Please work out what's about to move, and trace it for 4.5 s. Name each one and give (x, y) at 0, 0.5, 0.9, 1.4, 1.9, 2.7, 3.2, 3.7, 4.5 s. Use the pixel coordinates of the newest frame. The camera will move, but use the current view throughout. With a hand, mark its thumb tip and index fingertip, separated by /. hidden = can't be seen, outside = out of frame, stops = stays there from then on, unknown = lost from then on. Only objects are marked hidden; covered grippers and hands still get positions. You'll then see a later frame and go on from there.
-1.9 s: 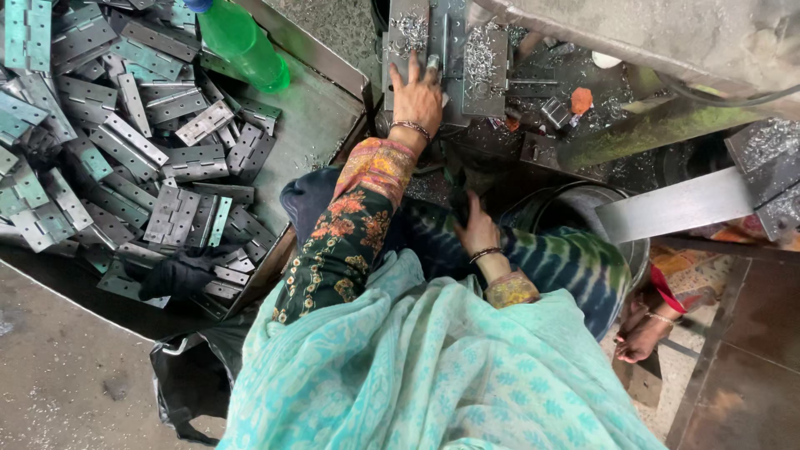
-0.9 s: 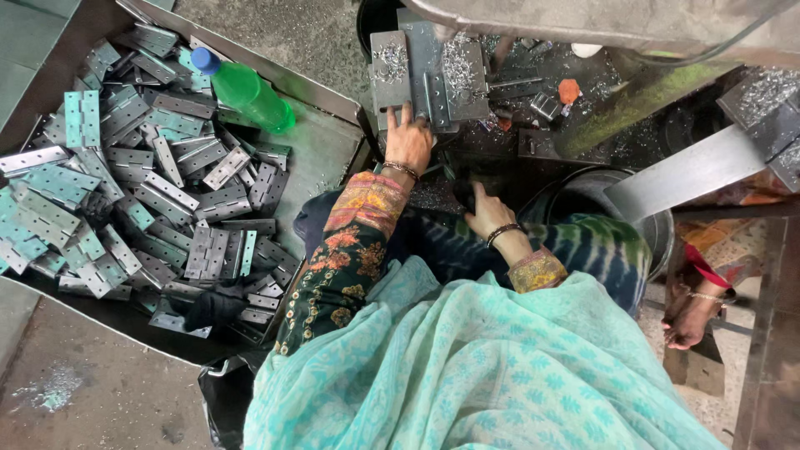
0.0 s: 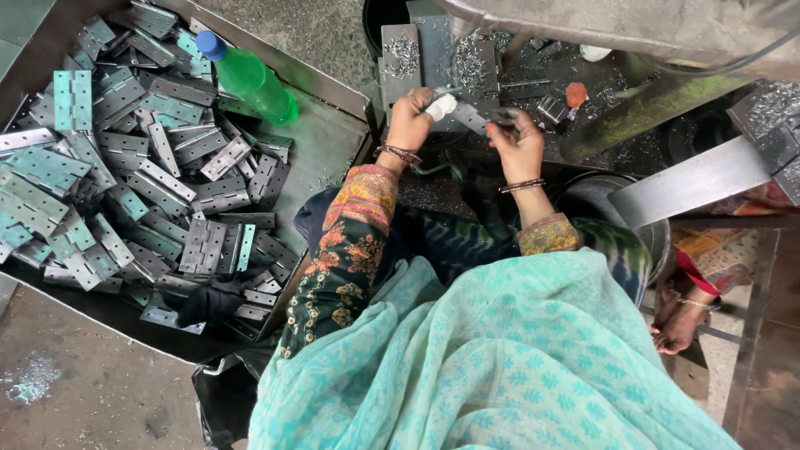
steel butt hinge: (470, 117) (455, 100) (447, 91) (449, 80) (449, 62) (441, 46) (438, 52) stops
steel butt hinge: (202, 246) (202, 246) (202, 246) (202, 246) (202, 246) (202, 246) (202, 246) (200, 228) (457, 114)
machine lever with black wrapped handle: (465, 175) (471, 187) (475, 195) (479, 199) (483, 203) (474, 211) (473, 194) stops
left hand: (449, 106)/(447, 100) (446, 122)/(441, 103) (442, 121)/(437, 117) (444, 112)/(442, 102) (446, 93)/(441, 90) (449, 94)/(437, 87) (345, 136)/(334, 128) (213, 235)/(196, 219) (450, 130)/(461, 118)
right hand: (489, 125)/(496, 110) (462, 149)/(458, 124) (476, 224)/(489, 186) (480, 224)/(492, 192) (483, 227)/(496, 195) (467, 224)/(483, 197) (466, 212)/(476, 180) (467, 211)/(477, 180) (473, 215)/(486, 181)

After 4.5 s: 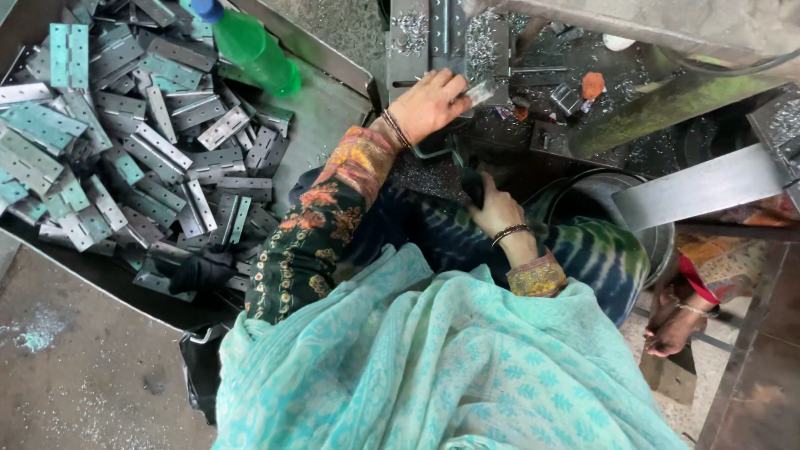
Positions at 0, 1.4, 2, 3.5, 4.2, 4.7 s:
steel butt hinge: (458, 98) (448, 66) (451, 50) (449, 93) (473, 113) (456, 88)
machine lever with black wrapped handle: (472, 185) (471, 196) (474, 199) (471, 190) (470, 165) (472, 172)
left hand: (450, 114)/(463, 102) (445, 104)/(442, 84) (437, 94)/(440, 80) (435, 137)/(434, 127) (443, 116)/(442, 102) (439, 102)/(435, 76)
right hand: (467, 204)/(484, 170) (468, 220)/(486, 183) (472, 219)/(488, 184) (469, 210)/(486, 174) (477, 147)/(501, 117) (468, 129)/(462, 104)

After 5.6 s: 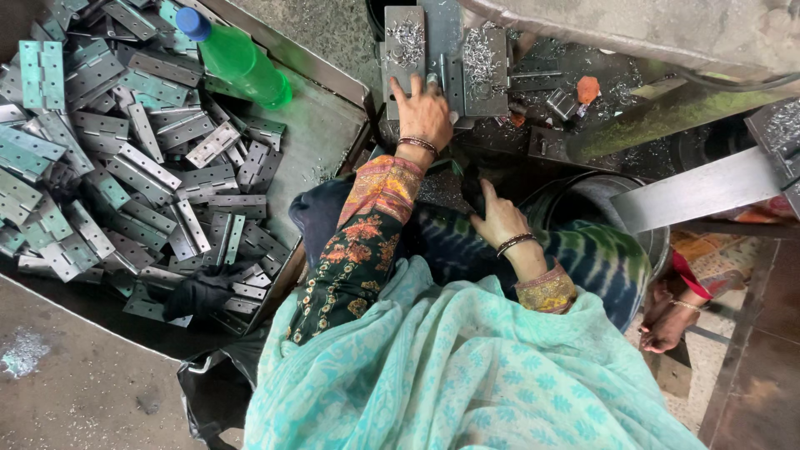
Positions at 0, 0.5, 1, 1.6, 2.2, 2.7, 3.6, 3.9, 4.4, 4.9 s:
steel butt hinge: (445, 85) (443, 80) (446, 61) (445, 61) (445, 59) (444, 42) (441, 28) (436, 35) stops
steel butt hinge with teal sheen: (226, 239) (226, 239) (226, 239) (226, 239) (226, 239) (226, 239) (226, 239) (226, 239) (216, 220) (230, 199)
machine lever with black wrapped handle: (472, 191) (468, 209) (471, 206) (471, 203) (466, 208) (468, 208) (467, 208) (466, 191) stops
left hand: (447, 117)/(436, 108) (439, 108)/(432, 99) (440, 98)/(436, 91) (440, 104)/(435, 95) (443, 105)/(439, 93) (438, 80)/(433, 76) (442, 87)/(433, 75) (382, 109)/(380, 86) (241, 223)/(230, 211) (249, 204)/(246, 195)
right hand: (474, 221)/(487, 180) (465, 227)/(480, 191) (466, 222)/(481, 188) (468, 222)/(483, 187) (460, 222)/(476, 193) (463, 222)/(479, 190) (462, 222)/(476, 190) (462, 210)/(474, 176) stops

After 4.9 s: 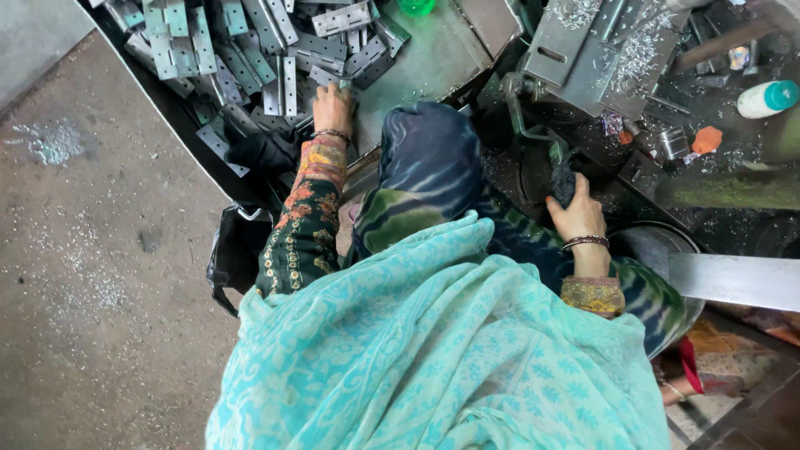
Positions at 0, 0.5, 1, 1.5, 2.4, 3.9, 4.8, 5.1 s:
steel butt hinge: (615, 18) (615, 18) (615, 18) (622, 10) (622, 2) hidden hidden hidden
steel butt hinge with teal sheen: (330, 90) (445, 83) (598, 74) (591, 69) (600, 51) (614, 29) (618, 17) (578, 76)
machine lever with black wrapped handle: (562, 184) (560, 186) (564, 182) (563, 187) (551, 193) (540, 204) (543, 201) (548, 190)
left hand: (343, 104)/(344, 94) (473, 53)/(490, 37) (552, 116)/(579, 101) (573, 108)/(571, 99) (583, 82)/(572, 77) (583, 73)/(580, 62) (580, 65)/(580, 51) (552, 115)/(548, 103)
right hand: (548, 199)/(578, 172) (546, 201)/(578, 174) (552, 205)/(585, 176) (550, 209)/(583, 177) (540, 216)/(571, 188) (526, 213)/(557, 194) (531, 217)/(563, 191) (537, 210)/(567, 184)

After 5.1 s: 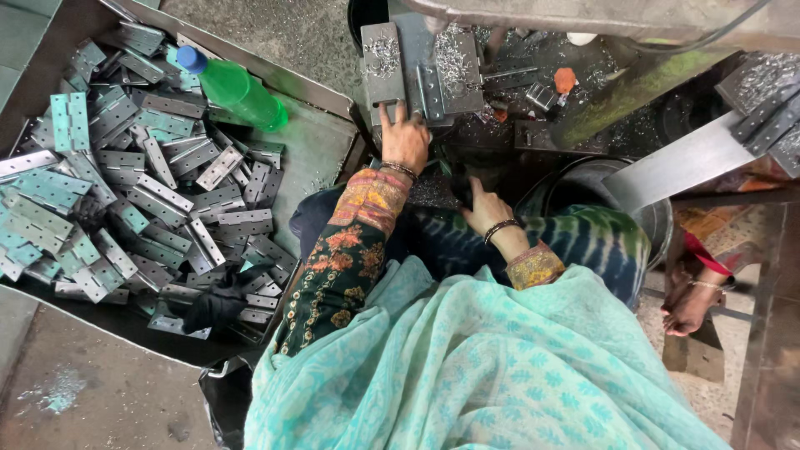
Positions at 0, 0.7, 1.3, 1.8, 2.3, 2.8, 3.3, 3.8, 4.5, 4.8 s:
steel butt hinge with teal sheen: (424, 93) (419, 109) (429, 108) (427, 85) (427, 84) (423, 78) (425, 73) (425, 64) (424, 53) (420, 42)
machine lever with black wrapped handle: (460, 189) (456, 179) (457, 168) (457, 158) (465, 201) (463, 206) (462, 194) (466, 195) (467, 193) (465, 201)
left hand: (425, 131)/(418, 123) (417, 127)/(420, 106) (405, 100)/(399, 74) (434, 114)/(421, 111) (428, 112)/(420, 106) (428, 112)/(420, 106) (424, 104)/(420, 99) (419, 97)/(418, 93) (430, 94)/(422, 91) (424, 92)/(421, 85)
right hand: (462, 210)/(473, 175) (453, 190)/(468, 167) (459, 131)/(453, 108) (459, 171)/(461, 144) (462, 218)/(474, 182) (460, 216)/(473, 184) (466, 220)/(476, 184) (468, 221)/(479, 184) (469, 218)/(482, 181) (459, 215)/(473, 186)

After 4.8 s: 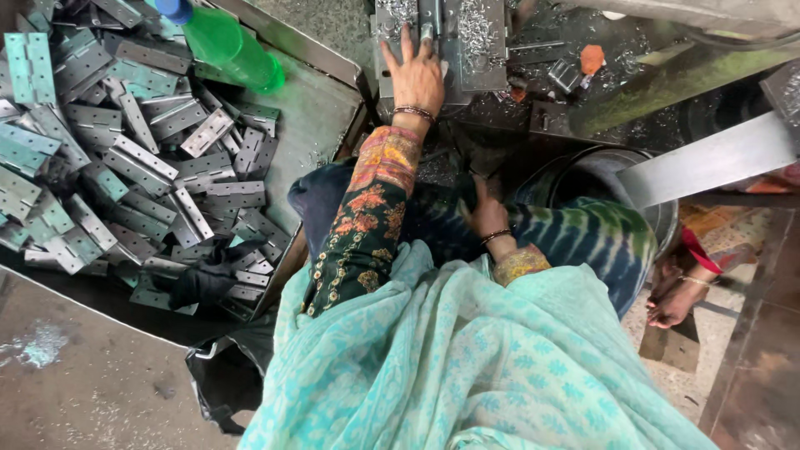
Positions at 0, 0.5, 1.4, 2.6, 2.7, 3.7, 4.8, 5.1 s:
steel butt hinge with teal sheen: (438, 18) (427, 28) (427, 28) outside outside hidden hidden hidden
steel butt hinge: (236, 195) (236, 195) (329, 92) (436, 53) (435, 52) (435, 29) (432, 22) (434, 12)
machine lever with black wrapped handle: (466, 191) (463, 175) (461, 176) (467, 181) (462, 191) (467, 185) (462, 187) (465, 182)
left hand: (437, 73)/(434, 65) (337, 103)/(327, 96) (322, 103)/(335, 80) (434, 90)/(426, 84) (431, 93)/(426, 88) (430, 67)/(426, 59) (433, 72)/(424, 63) (434, 58)/(425, 53)
right hand: (459, 205)/(476, 177) (459, 193)/(471, 160) (460, 197)/(473, 159) (465, 203)/(480, 168) (457, 202)/(477, 170) (465, 209)/(480, 173) (456, 199)/(477, 168) (465, 201)/(479, 165)

